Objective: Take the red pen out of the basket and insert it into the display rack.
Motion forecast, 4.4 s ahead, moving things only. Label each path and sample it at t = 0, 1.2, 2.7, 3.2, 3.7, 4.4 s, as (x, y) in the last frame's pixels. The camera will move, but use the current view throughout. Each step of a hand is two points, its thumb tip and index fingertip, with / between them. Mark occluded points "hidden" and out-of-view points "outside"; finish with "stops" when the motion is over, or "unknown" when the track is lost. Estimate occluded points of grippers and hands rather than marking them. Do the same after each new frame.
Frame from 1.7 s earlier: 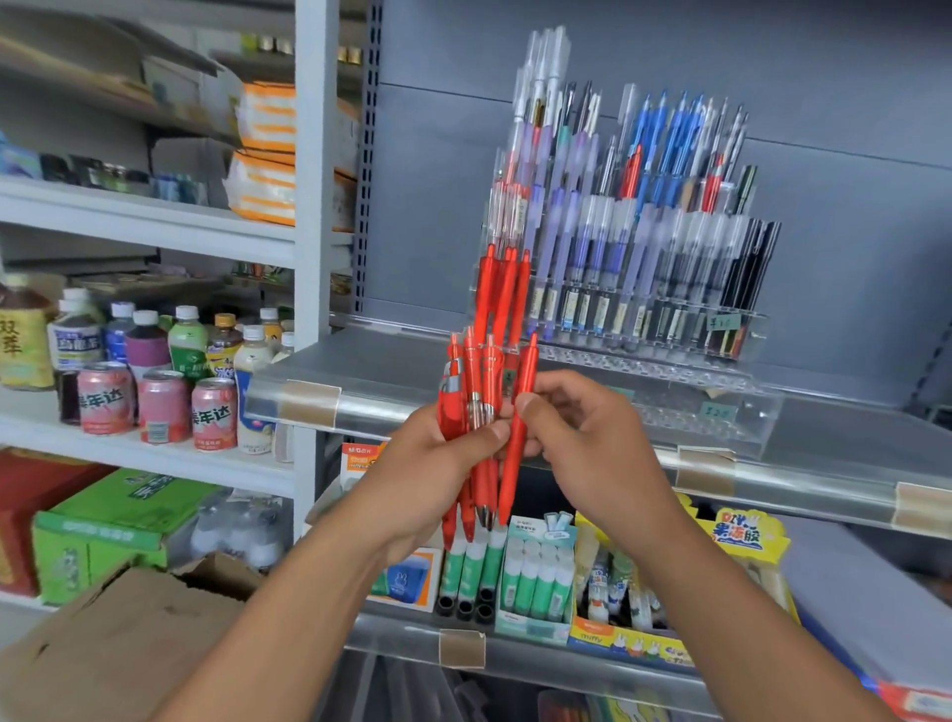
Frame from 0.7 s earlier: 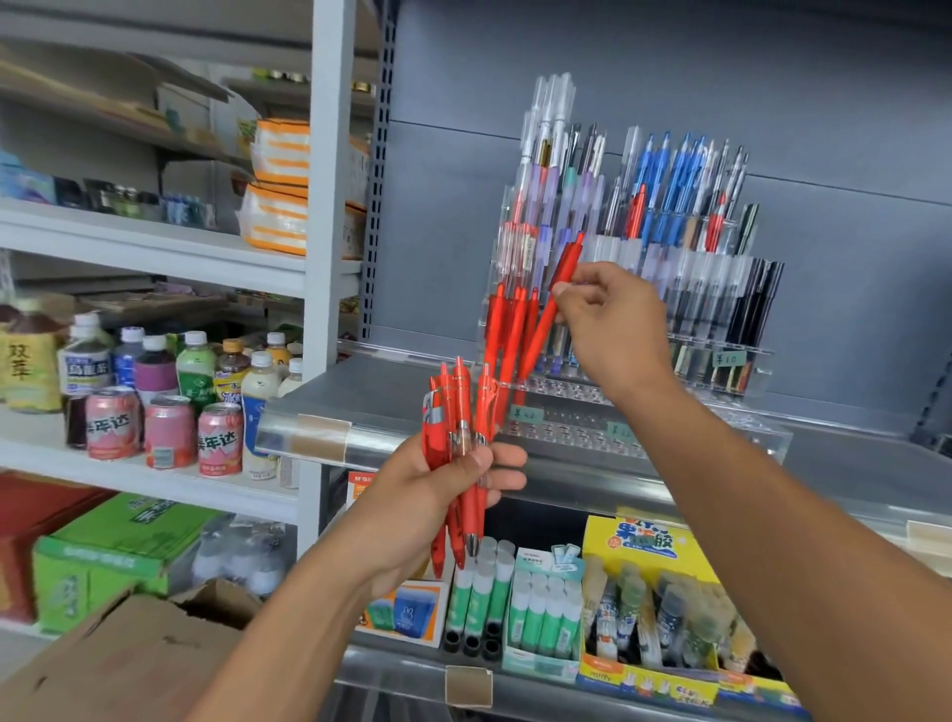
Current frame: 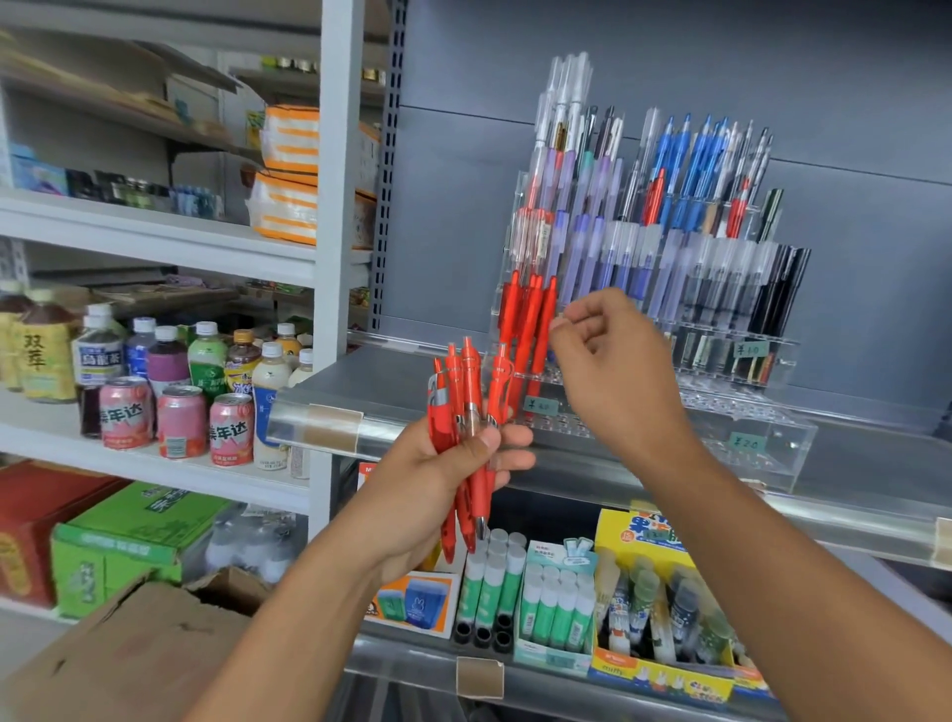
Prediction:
bunch of red pens: (466, 444) (467, 456) (470, 464) (461, 458) (463, 458) (467, 464)
red pen with clear barrel: (491, 439) (601, 296) (565, 337) (565, 337) (565, 337) hidden
red pen with clear barrel: hidden (483, 441) (514, 443) (602, 326) (584, 309) (563, 344)
left hand: (492, 432)/(517, 421) (499, 444)/(523, 421) (511, 442)/(536, 429) (497, 433)/(522, 408) (498, 429)/(526, 408) (503, 433)/(533, 411)
right hand: (557, 319)/(557, 321) (627, 251)/(622, 256) (512, 390)/(511, 407) (623, 292)/(616, 297) (600, 272)/(596, 289) (569, 312)/(584, 342)

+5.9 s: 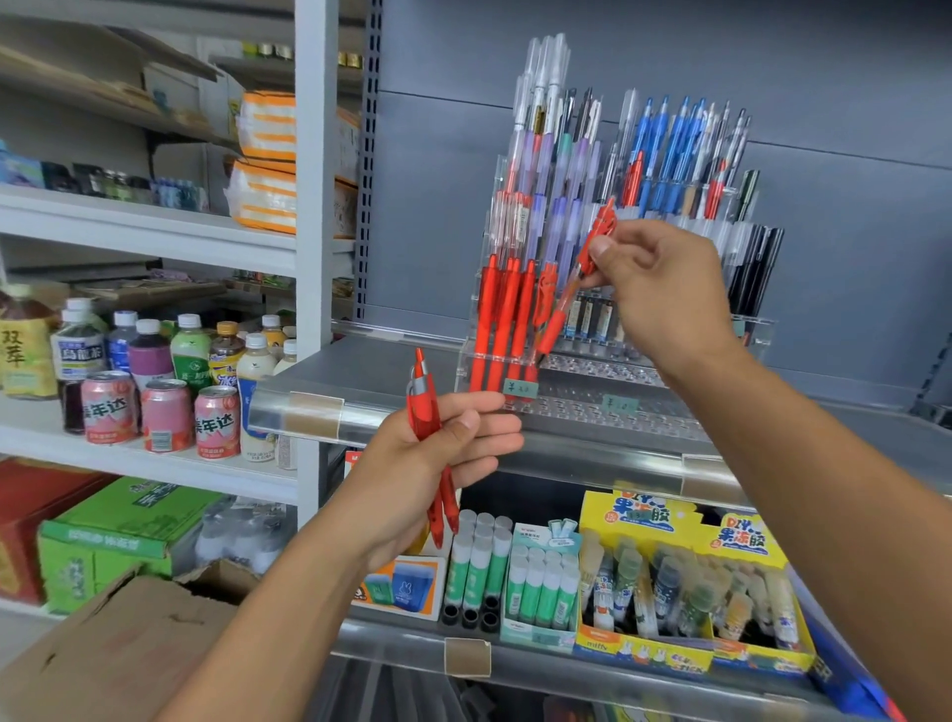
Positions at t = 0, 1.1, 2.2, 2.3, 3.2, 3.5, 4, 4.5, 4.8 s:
red pen with clear barrel: (576, 283) (540, 329) stops
red pen with silver trim: hidden hidden (584, 334) (594, 324) (583, 304) (575, 337) (590, 320) stops
red pen with silver trim: hidden hidden (443, 453) (455, 460) (482, 445) (482, 445) (488, 445) (530, 389) (594, 311)
left hand: (473, 418)/(502, 399) (491, 429)/(524, 414) (461, 377)/(489, 412) (457, 375)/(483, 415) (492, 413)/(521, 393) (490, 415)/(519, 395) (499, 417)/(528, 393) (479, 391)/(527, 389) (464, 387)/(517, 382)
right hand: (597, 236)/(591, 238) (534, 310)/(534, 312) (603, 279)/(595, 285) (613, 265)/(605, 274) (589, 261)/(588, 275) (580, 291)/(585, 304) (518, 353)/(509, 365) (559, 335)/(554, 345) (627, 267)/(620, 271)

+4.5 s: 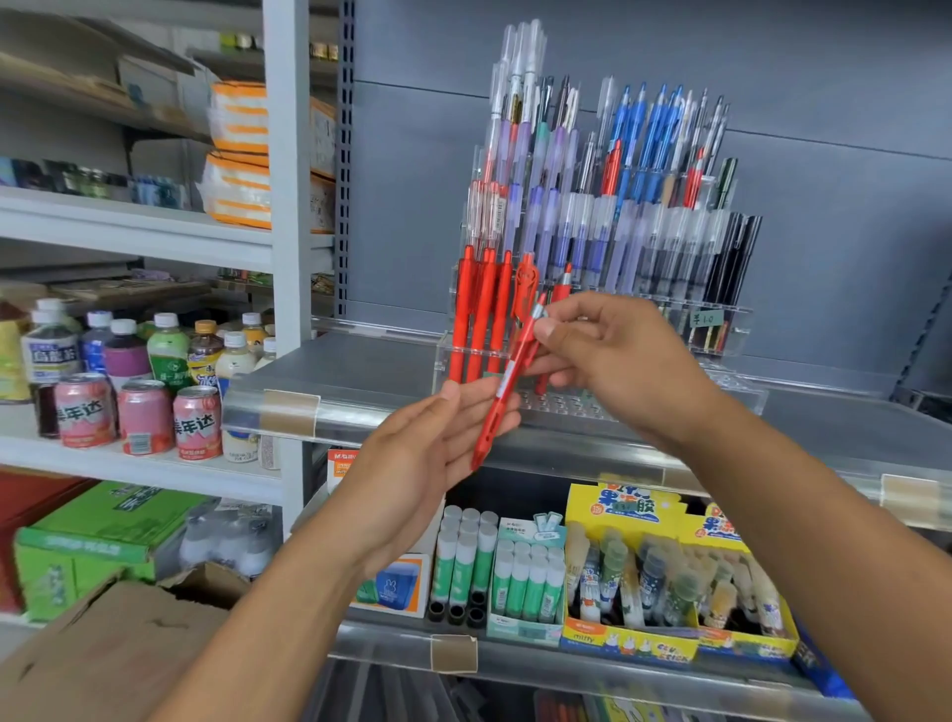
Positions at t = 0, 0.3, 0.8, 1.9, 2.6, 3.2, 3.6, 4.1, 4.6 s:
red pen with silver trim: (509, 383) (572, 303) (587, 276) (554, 332) (554, 332) hidden hidden hidden hidden
left hand: (454, 385)/(505, 382) (439, 381)/(494, 375) (438, 379)/(496, 380) (438, 379)/(498, 382) (538, 525)/(552, 531) outside outside outside outside
right hand: (535, 326)/(530, 337) (604, 257)/(597, 261) (609, 223)/(604, 230) (581, 322)/(583, 325) (591, 542)/(587, 542) outside outside outside outside

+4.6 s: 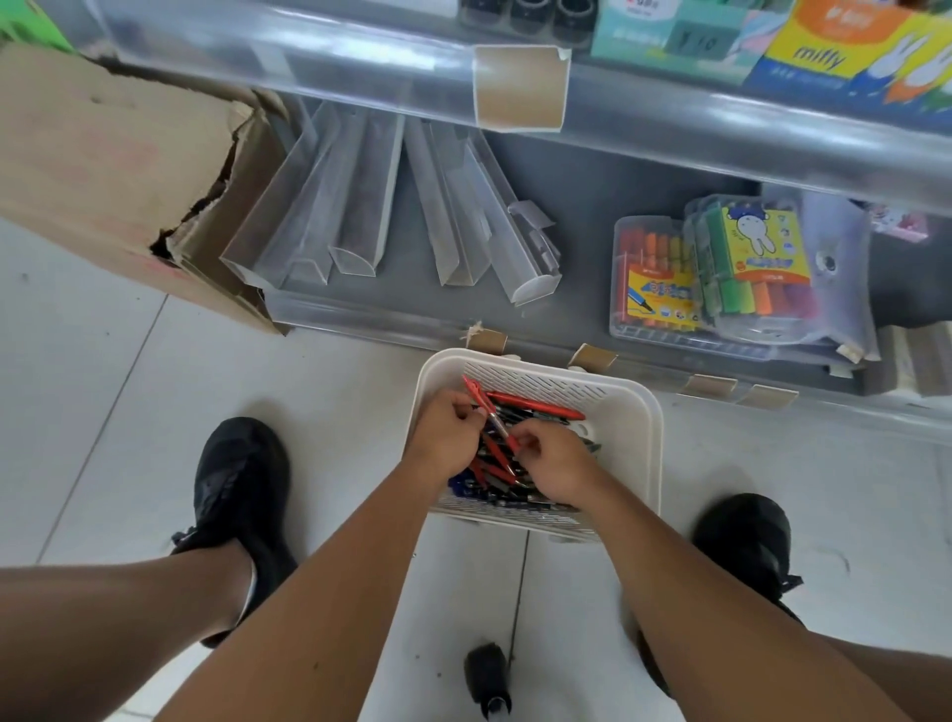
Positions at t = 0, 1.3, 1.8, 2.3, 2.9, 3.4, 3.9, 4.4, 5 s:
red pen with clear barrel: (492, 415) (468, 403) (473, 406) hidden hidden hidden hidden hidden hidden
red pen with clear barrel: hidden (500, 429) (503, 405) hidden hidden hidden hidden hidden hidden
red pen with silver trim: hidden hidden hidden hidden hidden (505, 406) (478, 399) hidden hidden
red pen with clear barrel: hidden hidden hidden hidden hidden (490, 475) (490, 475) (482, 465) (501, 437)
left hand: (479, 406)/(483, 404) (478, 390)/(485, 379) (483, 390)/(499, 379) (467, 379)/(480, 362) (463, 372)/(479, 354) (469, 388)/(481, 375) (477, 395)/(490, 373) (471, 384)/(489, 367) (465, 381)/(481, 365)
right hand: (518, 449)/(503, 443) (522, 450)/(510, 445) (520, 449)/(512, 440) (514, 421)/(496, 420) (485, 465)/(490, 473) (518, 456)/(505, 446) (492, 438)/(469, 439) (495, 479)/(501, 482) (525, 464)/(511, 461)

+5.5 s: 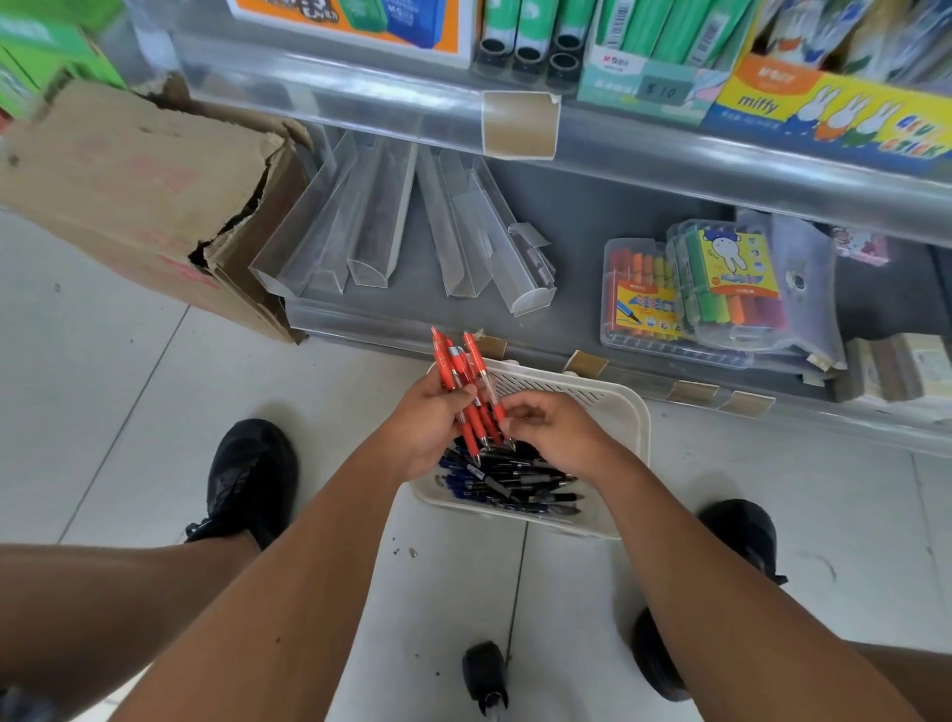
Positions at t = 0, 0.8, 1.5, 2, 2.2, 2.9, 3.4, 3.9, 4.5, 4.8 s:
bunch of red pens: (463, 395) (465, 404) (465, 403) (466, 405) (465, 407) (469, 405) (469, 407) (470, 405) (467, 384) (497, 305)
solid red pen: (525, 403) (517, 401) (506, 422) (506, 422) (506, 422) (506, 422) (506, 422) (515, 433) (505, 388) (539, 311)
left hand: (473, 391)/(486, 376) (476, 389)/(487, 380) (480, 391)/(493, 385) (481, 394)/(494, 384) (480, 394)/(494, 385) (484, 396)/(499, 387) (483, 397)/(499, 390) (483, 398)/(499, 389) (489, 370)/(501, 370) (528, 297)/(535, 290)
right hand: (500, 424)/(489, 411) (542, 432)/(523, 413) (533, 453)/(522, 416) (529, 459)/(519, 430) (533, 446)/(518, 433) (541, 455)/(524, 432) (543, 459)/(526, 429) (540, 455)/(527, 432) (499, 393)/(491, 381) (525, 315)/(519, 309)

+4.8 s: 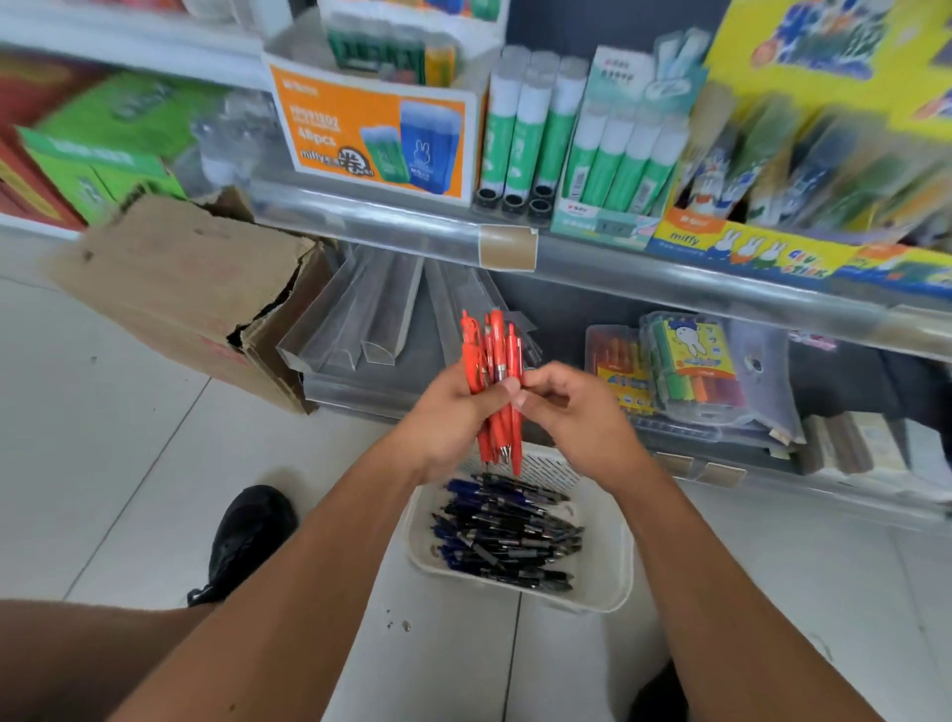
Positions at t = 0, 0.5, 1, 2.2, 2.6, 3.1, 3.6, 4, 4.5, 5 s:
bunch of red pens: (489, 387) (539, 135) outside outside outside hidden hidden outside outside outside
solid red pen: (515, 399) (616, 77) hidden hidden hidden hidden hidden hidden hidden hidden
left hand: (515, 381)/(521, 375) (577, 121)/(605, 123) outside outside unknown
right hand: (512, 396)/(507, 391) (577, 153)/(571, 141) outside unknown

